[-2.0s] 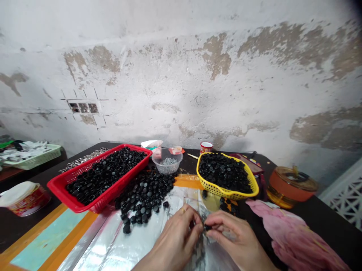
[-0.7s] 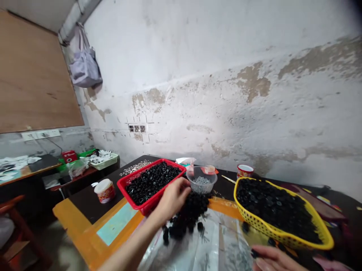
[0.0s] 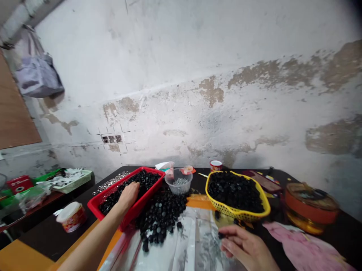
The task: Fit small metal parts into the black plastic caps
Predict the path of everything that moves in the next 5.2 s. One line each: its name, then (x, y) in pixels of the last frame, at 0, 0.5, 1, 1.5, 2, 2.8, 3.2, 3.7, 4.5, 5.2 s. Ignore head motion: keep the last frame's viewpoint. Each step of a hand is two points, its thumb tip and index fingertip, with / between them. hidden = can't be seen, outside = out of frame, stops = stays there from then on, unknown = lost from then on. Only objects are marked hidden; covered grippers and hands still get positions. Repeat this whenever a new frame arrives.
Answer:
black plastic cap with metal pin: (221, 236) (224, 232) (226, 234) (225, 238) (224, 244) (219, 248) (218, 249) (218, 247) (216, 251) (216, 253)
black plastic cap: hidden hidden (192, 214) (200, 229) (208, 239) (212, 245) (212, 246) (213, 246) (213, 249) (212, 251)
left hand: (142, 191)/(141, 188) (139, 185)/(138, 186) (190, 214)/(190, 209) (201, 232)/(202, 223) (207, 241)/(208, 231) (212, 249)/(213, 238) (213, 249)/(213, 240) (213, 247)/(213, 239) (215, 250)/(213, 246) (218, 251)/(214, 250)
right hand: (221, 241)/(219, 236) (226, 233)/(221, 230) (228, 234)/(225, 233) (224, 240)/(225, 239) (227, 249)/(222, 244) (225, 253)/(216, 248) (225, 254)/(215, 248) (226, 255)/(217, 246) (220, 254)/(220, 258) (222, 257)/(219, 259)

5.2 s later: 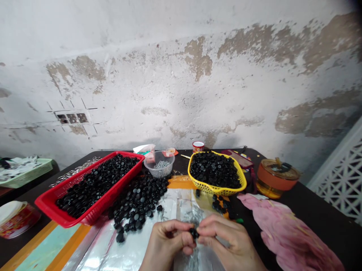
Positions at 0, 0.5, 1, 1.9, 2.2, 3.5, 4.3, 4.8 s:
black plastic cap with metal pin: (196, 234) (196, 236) (195, 237) (193, 234) (194, 236) (194, 240) (200, 237) (201, 225)
black plastic cap: (192, 233) (193, 234) (192, 235) (192, 233) (192, 235) (193, 240) (198, 237) (199, 225)
left hand: (198, 234)/(194, 230) (199, 235)/(194, 232) (197, 236)/(195, 233) (194, 235)/(197, 233) (194, 235)/(196, 232) (191, 234)/(186, 229) (177, 212)/(179, 209) (173, 206)/(174, 203)
right hand: (202, 235)/(199, 240) (201, 236)/(198, 241) (199, 239)/(200, 247) (200, 233)/(199, 248) (197, 233)/(195, 239) (196, 240)/(189, 241) (201, 236)/(194, 239) (204, 227)/(197, 226)

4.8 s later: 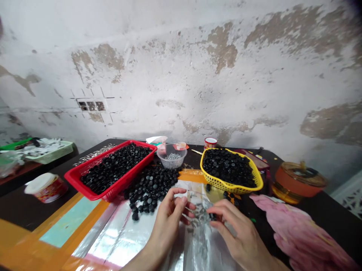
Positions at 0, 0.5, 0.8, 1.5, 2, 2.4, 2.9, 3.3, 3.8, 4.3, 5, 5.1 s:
black plastic cap with metal pin: (213, 216) (220, 208) (218, 204) (212, 208) (210, 202) (210, 203) (209, 201) (210, 202) (210, 202) (213, 200) (213, 202) (211, 203)
black plastic cap: (211, 216) (219, 208) (216, 204) (211, 208) (208, 202) (208, 203) (208, 201) (208, 202) (209, 202) (212, 200) (211, 202) (210, 203)
left hand: (186, 195)/(186, 193) (181, 197)/(182, 190) (148, 238)/(152, 220) outside/(137, 255) outside/(137, 252) outside/(137, 254) outside/(137, 254) outside/(137, 255) outside/(137, 258) (132, 267)/(140, 256) (135, 267)/(136, 246) (132, 263)/(131, 238)
right hand: (216, 219)/(209, 216) (220, 211)/(214, 204) (218, 208)/(212, 200) (212, 212)/(207, 205) (208, 206)/(205, 200) (207, 206)/(205, 199) (207, 204)/(204, 199) (208, 203)/(205, 199) (211, 205)/(205, 201) (213, 203)/(207, 197) (212, 205)/(206, 200) (212, 205)/(205, 201)

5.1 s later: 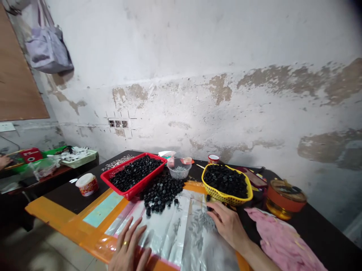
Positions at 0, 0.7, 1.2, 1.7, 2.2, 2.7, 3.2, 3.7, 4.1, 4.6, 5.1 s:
black plastic cap with metal pin: (210, 209) (207, 214) (209, 216) (208, 214) (207, 213) (209, 213) (208, 212) (207, 212) (207, 212) (209, 210) (211, 208)
left hand: (146, 246)/(147, 226) (145, 229)/(141, 221) (147, 229)/(141, 221) (146, 228)/(143, 222) (146, 230)/(145, 220) (146, 232)/(146, 222) (147, 232)/(146, 222) (148, 233)/(147, 223) stops
right hand: (211, 211)/(206, 207) (209, 215)/(204, 212) (209, 216)/(205, 215) (210, 215)/(204, 213) (209, 214)/(203, 210) (209, 213)/(204, 210) (208, 214)/(203, 211) (208, 215)/(202, 212) (208, 214)/(203, 212) (211, 210)/(205, 207) (211, 210)/(206, 207)

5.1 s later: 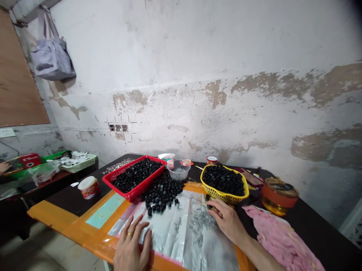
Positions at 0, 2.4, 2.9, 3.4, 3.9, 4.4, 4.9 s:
black plastic cap with metal pin: (210, 207) hidden hidden (220, 215) (218, 210) (212, 208) hidden
black plastic cap: (209, 207) hidden hidden (219, 215) (217, 210) (211, 208) hidden
left hand: (149, 233)/(148, 225) (156, 174)/(156, 171) unknown
right hand: (210, 209)/(205, 206) (212, 218)/(204, 216) (215, 214)/(207, 212) (227, 216)/(217, 218) (221, 211)/(215, 212) (213, 206)/(210, 205) (208, 209)/(209, 213)

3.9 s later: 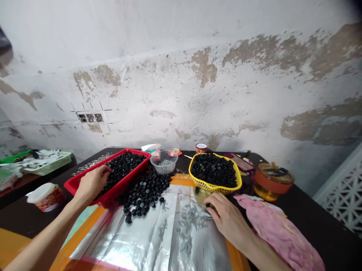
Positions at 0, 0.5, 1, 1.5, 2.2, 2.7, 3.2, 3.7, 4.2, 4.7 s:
black plastic cap with metal pin: (208, 205) (201, 205) hidden hidden hidden hidden hidden hidden hidden hidden
black plastic cap: hidden hidden hidden hidden (185, 215) (179, 218) (175, 211) (185, 211) (186, 209) (190, 211)
left hand: (113, 174)/(115, 174) (190, 203)/(190, 204) (194, 210)/(195, 211) (183, 195)/(187, 198) (187, 208)/(192, 216) (190, 214)/(191, 222) (189, 205)/(187, 216) (188, 213)/(193, 209) (186, 201)/(191, 210) (188, 206)/(191, 211)
right hand: (212, 206)/(205, 207) (202, 203)/(199, 201) (197, 207)/(198, 211) (208, 212)/(204, 217) (201, 214)/(201, 219) (199, 219)/(198, 223) (201, 216)/(194, 210) (202, 208)/(200, 214) (200, 210)/(198, 216) (199, 213)/(197, 218)

